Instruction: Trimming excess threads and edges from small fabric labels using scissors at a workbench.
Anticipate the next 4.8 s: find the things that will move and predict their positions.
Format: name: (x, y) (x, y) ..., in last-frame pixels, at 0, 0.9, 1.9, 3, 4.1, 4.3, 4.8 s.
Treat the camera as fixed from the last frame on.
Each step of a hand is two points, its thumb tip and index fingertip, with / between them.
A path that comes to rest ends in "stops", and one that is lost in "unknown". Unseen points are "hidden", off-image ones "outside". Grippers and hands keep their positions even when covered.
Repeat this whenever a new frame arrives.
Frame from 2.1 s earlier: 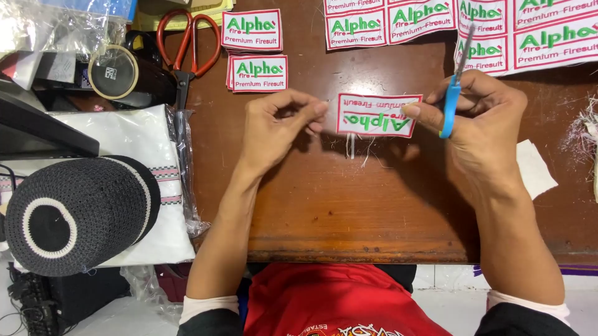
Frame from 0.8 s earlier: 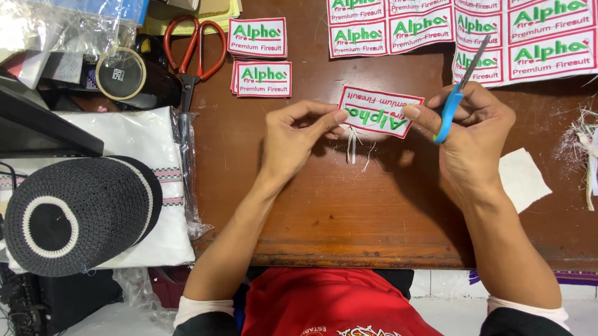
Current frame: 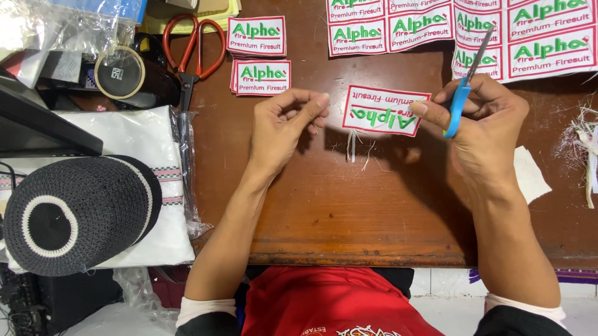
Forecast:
embroidered Alpha fabric label: (385, 111) (391, 114) (388, 117) (354, 154) (340, 168) (339, 173) (344, 182)
small blue-handled scissors: (463, 88) (469, 85) (461, 85) (410, 108) (392, 153) (392, 160) (391, 168)
left hand: (324, 102)/(325, 100) (340, 114)/(341, 112) (348, 132)/(347, 131) (355, 140)/(361, 118) (348, 124)/(346, 136) (352, 131)/(349, 141) (362, 143)/(354, 153)
right hand: (417, 104)/(445, 98) (420, 103)/(447, 98) (414, 106)/(447, 100) (373, 134)/(393, 124) (385, 189)/(406, 177) (391, 198)/(407, 186) (394, 208)/(410, 196)

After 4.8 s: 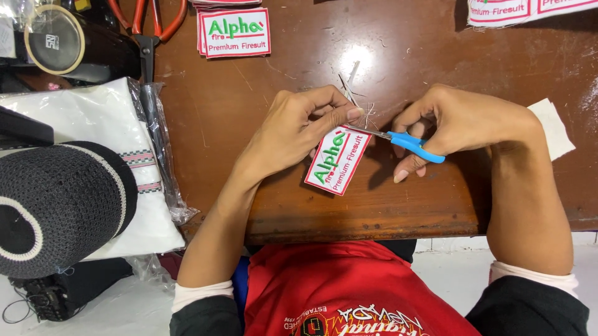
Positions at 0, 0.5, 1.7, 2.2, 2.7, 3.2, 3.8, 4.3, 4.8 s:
embroidered Alpha fabric label: (338, 159) (337, 159) (390, 109) (369, 76) (372, 77) (374, 67) (306, 68) (290, 70) (294, 72)
small blue-handled scissors: (393, 137) (389, 138) (445, 54) (439, 44) (473, 24) (472, 25) (405, 87) (363, 121) (363, 116)
left hand: (357, 111)/(349, 123) (357, 112)/(349, 124) (345, 106)/(353, 95) (354, 94)/(351, 85) (344, 93)/(354, 69) (372, 120)/(374, 74) (331, 78)/(309, 55) (321, 81)/(290, 49) (321, 81)/(289, 47)
right hand: (397, 184)/(415, 169) (389, 177)/(409, 168) (402, 101)/(423, 75) (393, 82)/(426, 76) (408, 58)/(427, 50) (407, 61)/(427, 55) (372, 136)/(383, 108) (346, 167)/(347, 145) (346, 161)/(347, 146)

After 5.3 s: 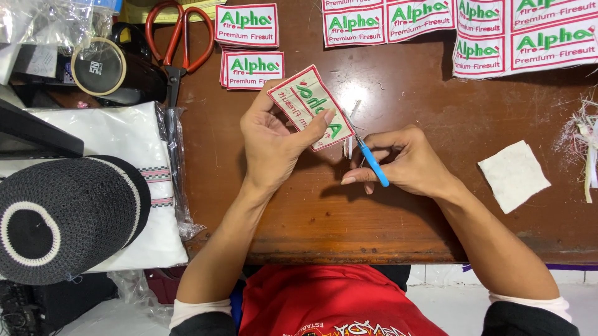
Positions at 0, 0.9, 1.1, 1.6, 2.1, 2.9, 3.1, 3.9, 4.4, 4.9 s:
embroidered Alpha fabric label: (310, 107) (315, 110) (317, 112) (318, 112) (320, 113) (323, 114) (324, 115) (328, 118) (330, 119) (332, 121)
left hand: (332, 115)/(308, 87) (335, 117)/(308, 86) (338, 119)/(313, 88) (339, 120)/(314, 88) (340, 121)/(317, 87) (342, 121)/(319, 88) (344, 124)/(322, 88) (348, 125)/(325, 89) (349, 127)/(326, 91) (349, 129)/(328, 94)

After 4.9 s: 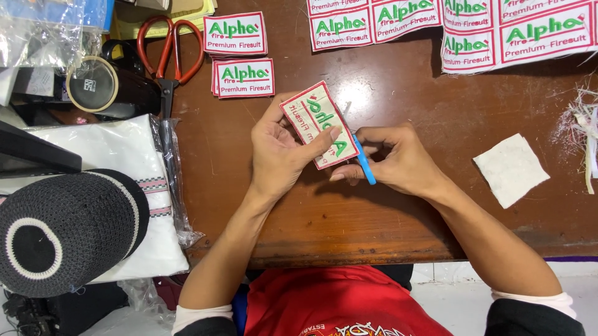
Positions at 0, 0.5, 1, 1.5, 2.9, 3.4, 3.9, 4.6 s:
embroidered Alpha fabric label: (320, 125) (323, 127) (310, 111) (354, 127) (335, 157) (334, 160) (333, 154) (335, 149)
small blue-handled scissors: (359, 147) (359, 141) (421, 91) (400, 103) (383, 115) (409, 100) (400, 104) (395, 108)
left hand: (336, 132)/(314, 98) (339, 134)/(317, 99) (327, 120)/(312, 98) (361, 151)/(368, 143) (345, 134)/(342, 122) (342, 134)/(340, 124) (339, 128)/(337, 119) (338, 124)/(335, 115)
right hand: (330, 180)/(344, 167) (337, 169)/(349, 163) (372, 102)/(385, 105) (367, 130)/(371, 124) (352, 140)/(355, 133) (371, 118)/(375, 114) (363, 123)/(367, 119) (359, 128)/(363, 123)

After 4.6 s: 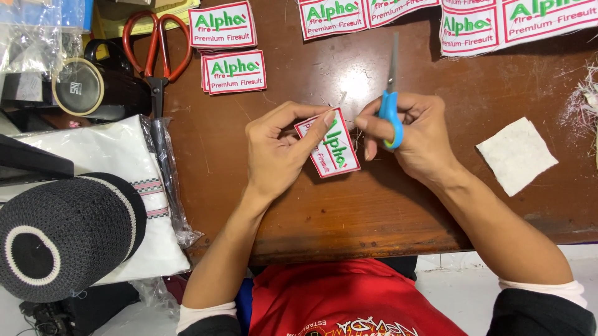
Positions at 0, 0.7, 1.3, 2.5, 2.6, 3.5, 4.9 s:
embroidered Alpha fabric label: (328, 143) (305, 129) (310, 133) (311, 134) (311, 134) (315, 136) (320, 139)
small blue-handled scissors: (390, 97) (363, 130) (349, 149) (349, 144) (350, 145) (351, 145) (403, 81)
left hand: (330, 117)/(326, 108) (302, 105)/(292, 86) (312, 112)/(296, 89) (312, 112)/(296, 91) (313, 112)/(297, 91) (318, 114)/(301, 92) (327, 118)/(311, 96)
right hand: (353, 120)/(357, 114) (341, 156)/(349, 148) (329, 178)/(340, 174) (329, 171)/(341, 169) (328, 172)/(336, 167) (327, 171)/(342, 166) (356, 103)/(373, 102)

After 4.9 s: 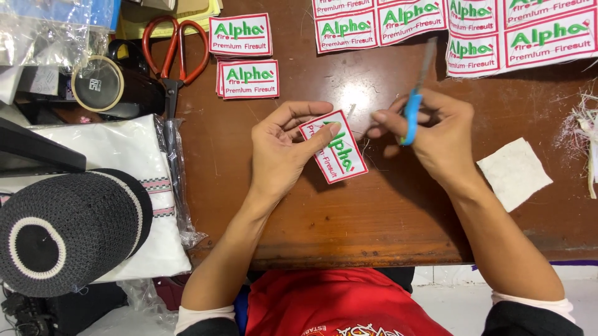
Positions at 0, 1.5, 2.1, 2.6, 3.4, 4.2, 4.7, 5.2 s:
embroidered Alpha fabric label: (334, 147) (353, 132) (349, 136) (344, 139) (334, 139) (336, 143) (328, 150) (329, 135)
small blue-handled scissors: (415, 97) (411, 109) (402, 129) (399, 130) (362, 154) (361, 151) (366, 155) (365, 162)
left hand: (342, 128)/(327, 105) (314, 105)/(316, 101) (340, 122)/(329, 116) (331, 124)/(327, 118) (327, 128)/(320, 118) (327, 132)/(326, 123) (327, 141)/(323, 132) (320, 125)/(319, 117)
right hand: (370, 115)/(385, 115) (371, 121)/(386, 117) (362, 134)/(379, 129) (358, 136)/(375, 131) (347, 195)/(354, 187) (348, 188)/(353, 181) (356, 193)/(361, 185) (355, 207)/(361, 197)

